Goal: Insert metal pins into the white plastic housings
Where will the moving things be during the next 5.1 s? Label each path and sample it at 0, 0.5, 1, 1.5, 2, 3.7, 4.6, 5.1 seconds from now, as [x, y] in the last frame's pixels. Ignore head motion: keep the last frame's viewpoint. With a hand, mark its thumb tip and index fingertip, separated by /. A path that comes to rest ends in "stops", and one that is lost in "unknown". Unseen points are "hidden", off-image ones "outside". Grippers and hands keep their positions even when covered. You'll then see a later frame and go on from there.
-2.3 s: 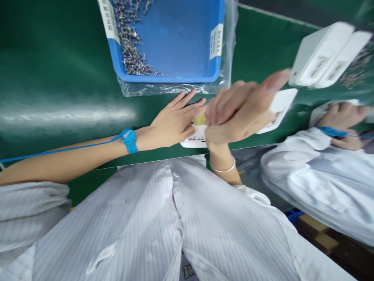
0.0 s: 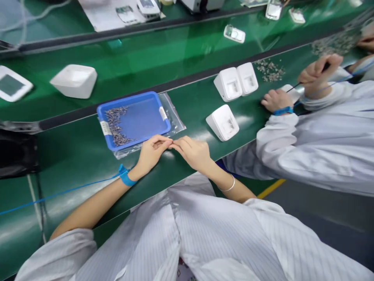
white plastic housing: [223, 123] [200, 140] [179, 151] [181, 149] [178, 156] [183, 153] [177, 157] [180, 157]
left hand: [173, 141]/[171, 142] [182, 177]/[179, 149] [179, 167]/[176, 141] [178, 164]/[177, 142] [173, 153]/[177, 140] [176, 160]/[176, 143] [176, 159]/[175, 138] [175, 159]/[176, 140]
right hand: [169, 147]/[174, 147] [199, 152]/[198, 150] [175, 155]/[175, 156] [171, 154]/[174, 157] [191, 129]/[169, 124] unknown

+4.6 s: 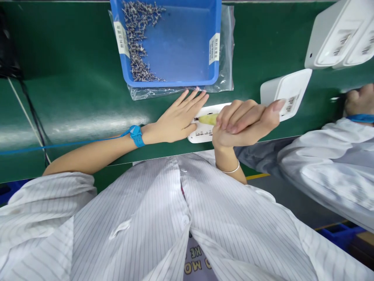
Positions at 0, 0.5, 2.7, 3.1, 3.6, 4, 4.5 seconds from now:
white plastic housing: [207, 125] [210, 126] [219, 128] hidden hidden hidden hidden
yellow-handled pressing tool: [209, 119] [211, 121] hidden hidden [195, 58] hidden hidden
left hand: [203, 127]/[211, 98] [201, 126]/[212, 100] [217, 149]/[229, 109] unknown
right hand: [261, 111]/[203, 121] [290, 115]/[237, 137] [207, 50]/[218, 92] [164, 33]/[163, 35] [153, 23]/[149, 24] [168, 19]/[163, 18] [203, 111]/[201, 112]

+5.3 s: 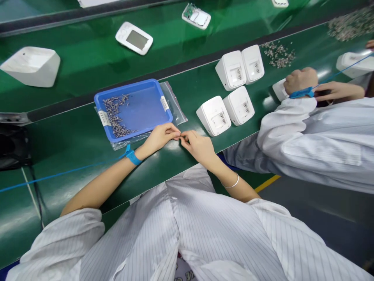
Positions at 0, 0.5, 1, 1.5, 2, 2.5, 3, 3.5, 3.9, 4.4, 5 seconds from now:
white plastic housing: [214, 116] [204, 128] [170, 145] [169, 143] [164, 152] [163, 155] [164, 150] [166, 152] [71, 142] [75, 43] [74, 42]
yellow-handled pressing tool: hidden hidden hidden hidden [178, 143] [179, 143] [182, 140] [186, 137] [174, 120] [163, 105] hidden
left hand: [183, 133]/[178, 134] [178, 159]/[178, 142] [174, 165]/[172, 137] [173, 160]/[172, 137] [170, 150]/[171, 139] [167, 149]/[170, 139] [172, 157]/[172, 137] [179, 157]/[173, 129] [143, 155]/[90, 122] [100, 51]/[53, 35] [146, 144]/[134, 120]
right hand: [181, 138]/[182, 137] [201, 140]/[204, 139] [170, 151]/[172, 153] [164, 151]/[168, 153] [172, 128]/[161, 119] [180, 116]/[164, 98] unknown

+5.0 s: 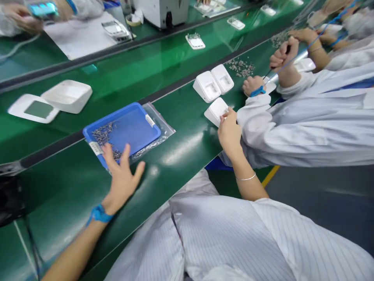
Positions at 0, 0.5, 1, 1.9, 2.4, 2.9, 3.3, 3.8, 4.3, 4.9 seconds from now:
white plastic housing: [69, 95] [64, 99] outside stops
white plastic housing: [217, 112] [199, 142] [173, 153] [177, 155] [177, 156] [176, 168] [177, 169] [177, 171] [177, 163] [108, 138]
yellow-handled pressing tool: hidden hidden hidden hidden hidden [173, 159] [175, 159] [174, 160] [175, 168] hidden
left hand: [144, 166]/[129, 147] [79, 100]/[70, 101] [170, 177]/[160, 151] [171, 170]/[167, 148] [172, 173]/[168, 149] [168, 166]/[167, 151] [170, 168]/[170, 151] [170, 169]/[172, 152] [169, 176]/[165, 148] [120, 139]/[46, 126]
right hand: [221, 118]/[223, 113] [195, 149]/[197, 148] [171, 171]/[171, 170] [167, 164]/[169, 166] [166, 166]/[169, 167] [152, 139]/[144, 133] [171, 134]/[156, 129] [170, 142]/[151, 136] [148, 189]/[158, 186] [121, 126]/[120, 125]

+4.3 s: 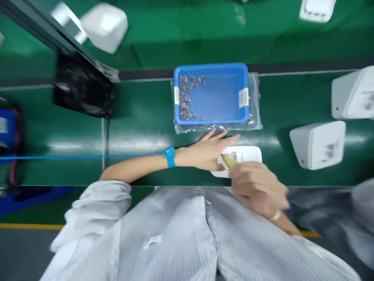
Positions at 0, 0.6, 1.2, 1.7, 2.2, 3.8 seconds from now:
white plastic housing: [238, 159] [219, 73] outside stops
white plastic housing: [318, 144] [318, 144] [318, 144] [301, 148] [243, 152] [233, 165]
left hand: [222, 166]/[239, 136] [214, 98]/[174, 37] [215, 60]/[205, 6] [232, 181]/[250, 163] [232, 169]/[237, 137] [235, 162]/[240, 151]
right hand: [203, 165]/[208, 166] [209, 84]/[205, 81] [212, 83]/[208, 84] [287, 162]/[286, 160] [233, 155]/[232, 155] [240, 142]/[223, 149]

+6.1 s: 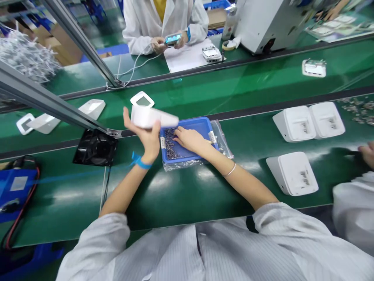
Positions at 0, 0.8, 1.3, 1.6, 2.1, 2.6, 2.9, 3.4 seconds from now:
white plastic housing: [293, 173] [293, 173] [293, 173] [293, 173] [293, 173] [293, 173] [293, 173] [230, 197]
small metal pins: hidden hidden [185, 137] [185, 141] [203, 151] [213, 166] [217, 185] hidden
left hand: [158, 124]/[126, 113] [175, 125]/[171, 117] [189, 139]/[188, 137] [188, 143]/[187, 142] [197, 148]/[197, 139] [206, 170]/[207, 167] [218, 187]/[215, 190] [221, 218]/[224, 181]
right hand: [175, 139]/[176, 136] [176, 136]/[176, 133] [185, 140]/[186, 136] [186, 147]/[186, 145] [204, 152]/[203, 153] [213, 170]/[210, 167] [220, 189]/[217, 186] [229, 200]/[229, 196]

